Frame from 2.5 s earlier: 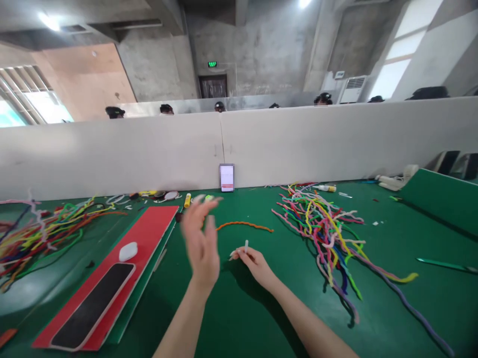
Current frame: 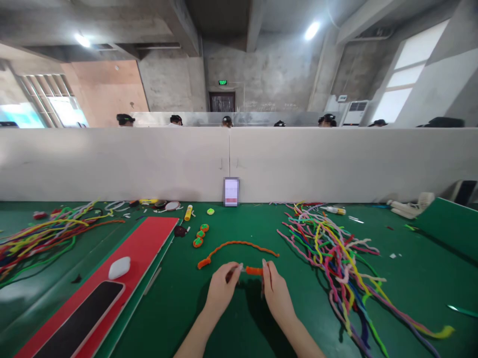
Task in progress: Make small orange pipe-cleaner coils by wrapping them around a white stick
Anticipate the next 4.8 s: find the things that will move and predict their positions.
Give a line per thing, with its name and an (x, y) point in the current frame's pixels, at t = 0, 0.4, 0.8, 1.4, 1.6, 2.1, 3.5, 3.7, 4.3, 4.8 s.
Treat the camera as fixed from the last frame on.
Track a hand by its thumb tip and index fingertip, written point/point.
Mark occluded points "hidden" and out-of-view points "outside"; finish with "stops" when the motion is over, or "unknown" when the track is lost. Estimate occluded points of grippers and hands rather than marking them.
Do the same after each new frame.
white stick: (246, 270) (265, 281) (257, 278) (252, 273) (253, 273) (253, 274) (243, 272) (247, 272) hidden hidden
small orange pipe-cleaner coil: (254, 271) (265, 281) (257, 277) (250, 278) (252, 277) (255, 273) (238, 270) (243, 273) (248, 282) (249, 284)
left hand: (241, 268)/(241, 272) (265, 289)/(261, 307) (259, 283)/(264, 287) (253, 280)/(258, 280) (256, 281)/(260, 291) (252, 277)/(258, 273) (245, 264)/(248, 266) (250, 270)/(250, 269) (251, 280)/(258, 281) (254, 282)/(257, 287)
right hand: (265, 266)/(263, 277) (269, 262)/(268, 275) (264, 263)/(255, 271) (252, 269)/(244, 273) (253, 269)/(245, 273) (259, 271)/(254, 269) (253, 276)/(256, 252) (259, 270)/(254, 257) (258, 278)/(249, 268) (260, 279)/(251, 271)

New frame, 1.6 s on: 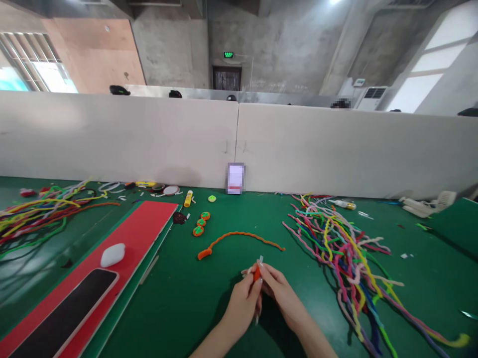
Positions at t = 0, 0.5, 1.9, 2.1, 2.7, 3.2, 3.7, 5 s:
white stick: (258, 268) (260, 271) (248, 268) (252, 269) hidden hidden hidden hidden
small orange pipe-cleaner coil: (257, 272) (262, 271) (243, 267) (248, 269) (254, 279) (255, 283) (256, 284) hidden
left hand: (261, 278)/(264, 287) (259, 275)/(265, 270) (252, 261)/(253, 261) (257, 268)/(255, 264) (258, 279)/(264, 278) (261, 282)/(264, 285) (260, 281)/(263, 274) (260, 280)/(259, 266)
right hand: (260, 266)/(250, 268) (267, 269)/(261, 266) (259, 273)/(262, 247) (267, 268)/(260, 252) (265, 276)/(255, 263) (268, 278)/(256, 268) (269, 278)/(259, 268) (267, 281)/(260, 264)

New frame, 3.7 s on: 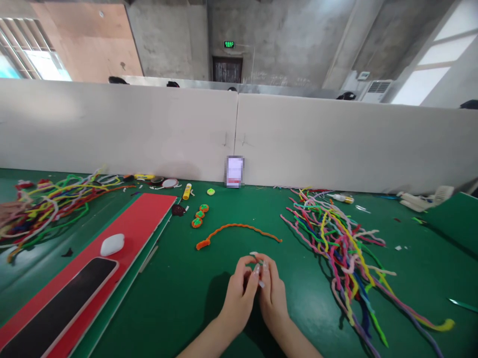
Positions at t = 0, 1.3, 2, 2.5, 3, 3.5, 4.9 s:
left hand: (257, 270)/(259, 264) (256, 268)/(256, 255) (260, 281)/(258, 257) (257, 278)/(263, 266) (255, 279)/(260, 267) (252, 277)/(256, 262) (254, 270)/(259, 259)
right hand: (265, 267)/(255, 258) (263, 269)/(256, 254) (267, 276)/(260, 257) (264, 276)/(258, 261) (260, 275)/(256, 263) (260, 274)/(255, 263) (265, 266)/(260, 251)

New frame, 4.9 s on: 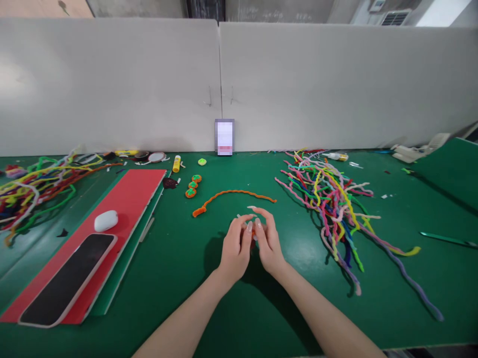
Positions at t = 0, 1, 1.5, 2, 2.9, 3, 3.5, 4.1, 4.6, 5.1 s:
white stick: (245, 222) hidden hidden (240, 216) (233, 218) (230, 217) (230, 219) (230, 219) (231, 219) (235, 220)
small orange pipe-cleaner coil: (253, 232) hidden hidden hidden (241, 238) (239, 235) (238, 239) (237, 235) (238, 238) (241, 241)
left hand: (248, 228)/(253, 218) (247, 229)/(254, 223) (248, 229)/(255, 225) (247, 226)/(249, 212) (237, 211)/(241, 219) (234, 210)/(237, 219) (235, 211)/(236, 221) (234, 211)/(236, 221) (234, 211)/(235, 219) (241, 215)/(241, 222)
right hand: (258, 224)/(253, 211) (253, 227)/(250, 219) (254, 228)/(251, 221) (252, 220)/(248, 208) (245, 227)/(245, 205) (247, 222)/(239, 215) (238, 233)/(232, 243) (236, 234)/(234, 250) (242, 227)/(233, 242) (241, 228)/(234, 240)

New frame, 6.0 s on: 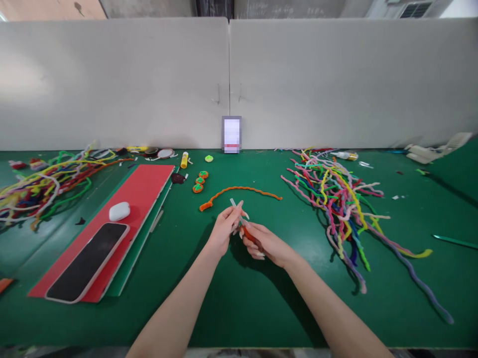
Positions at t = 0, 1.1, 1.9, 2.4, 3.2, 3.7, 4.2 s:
white stick: (239, 215) (211, 205) hidden hidden hidden hidden hidden
small orange pipe-cleaner coil: (249, 236) (247, 235) (253, 224) (252, 219) (253, 223) stops
left hand: (242, 205)/(244, 217) (208, 194)/(213, 202) (245, 214)/(242, 205) (254, 230)/(254, 214) (255, 233)/(255, 216) (259, 234)/(258, 215) (259, 232)/(259, 215)
right hand: (245, 222)/(244, 235) (244, 225)/(248, 240) (259, 207)/(246, 216) (255, 215)/(247, 215) (255, 213)/(248, 219) (256, 213)/(247, 218) (258, 210)/(249, 218)

